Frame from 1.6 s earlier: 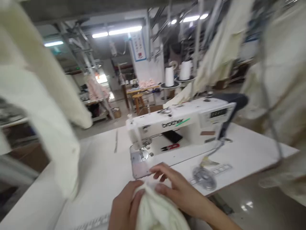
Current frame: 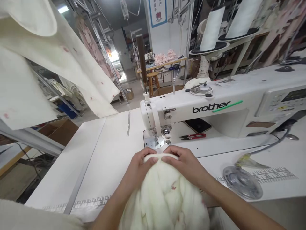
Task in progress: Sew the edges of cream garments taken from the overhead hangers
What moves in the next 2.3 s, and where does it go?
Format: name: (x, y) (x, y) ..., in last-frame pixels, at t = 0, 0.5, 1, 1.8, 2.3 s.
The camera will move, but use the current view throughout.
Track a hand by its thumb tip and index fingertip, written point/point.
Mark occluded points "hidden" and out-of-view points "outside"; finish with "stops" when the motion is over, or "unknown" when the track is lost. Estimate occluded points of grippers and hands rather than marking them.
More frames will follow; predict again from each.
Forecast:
cream garment with pink print: (163, 197) (160, 186) (161, 184) (163, 172) (162, 181)
left hand: (157, 157)/(157, 158) (153, 145)/(154, 145) (154, 142)/(155, 144) (153, 141)/(155, 142) (153, 139)/(155, 137)
right hand: (164, 156)/(164, 160) (161, 143)/(161, 144) (164, 141)/(165, 143) (167, 142)/(165, 143) (165, 139)/(163, 141)

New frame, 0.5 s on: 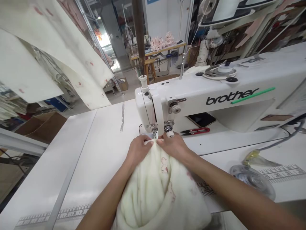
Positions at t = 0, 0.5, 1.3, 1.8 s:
cream garment with pink print: (159, 188) (160, 187) (162, 173) (161, 182)
left hand: (151, 141)/(151, 142) (152, 138)/(153, 141) (150, 137)/(152, 138) (150, 135)/(152, 133)
right hand: (160, 139)/(160, 141) (163, 137)/(163, 139) (167, 138)/(164, 139) (164, 134)/(162, 137)

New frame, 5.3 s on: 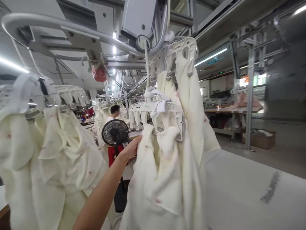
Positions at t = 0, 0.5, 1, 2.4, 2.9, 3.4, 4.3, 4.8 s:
cream garment with pink print: (155, 182) (147, 163) outside outside outside hidden outside outside
left hand: (141, 134)/(146, 140) (145, 91)/(146, 94) unknown

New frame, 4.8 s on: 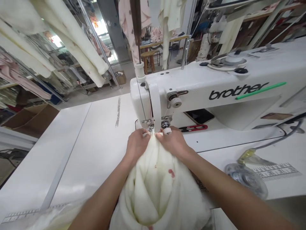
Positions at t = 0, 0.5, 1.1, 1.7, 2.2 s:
cream garment with pink print: (158, 185) (158, 172) (157, 179) (157, 185) (158, 177)
left hand: (147, 135)/(149, 135) (147, 134)/(148, 135) (146, 132)/(148, 133) (146, 130)/(146, 131) (147, 131)/(147, 130)
right hand: (160, 133)/(159, 136) (162, 132)/(160, 135) (163, 131)/(160, 134) (160, 129)/(160, 131) (164, 126)/(161, 127)

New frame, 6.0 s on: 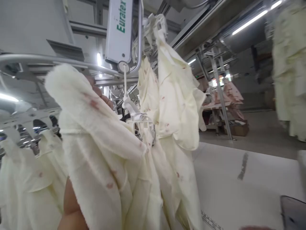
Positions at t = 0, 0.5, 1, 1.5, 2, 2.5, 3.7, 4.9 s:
cream garment with pink print: hidden (282, 219) (256, 228) (241, 212) outside outside outside outside

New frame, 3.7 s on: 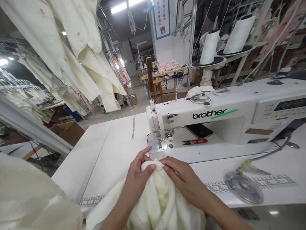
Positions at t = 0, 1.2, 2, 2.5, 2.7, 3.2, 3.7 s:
cream garment with pink print: (158, 201) (162, 187) (164, 185) (163, 188) (166, 189) (163, 179) (166, 177)
left hand: (155, 162)/(152, 151) (157, 145)/(158, 147) (156, 144)/(158, 145) (156, 143)/(156, 143) stops
right hand: (165, 165)/(156, 170) (167, 145)/(167, 147) (166, 143)/(167, 146) (167, 142)/(167, 145) (166, 141)/(167, 144) (165, 140)/(167, 142) (167, 139)/(167, 141)

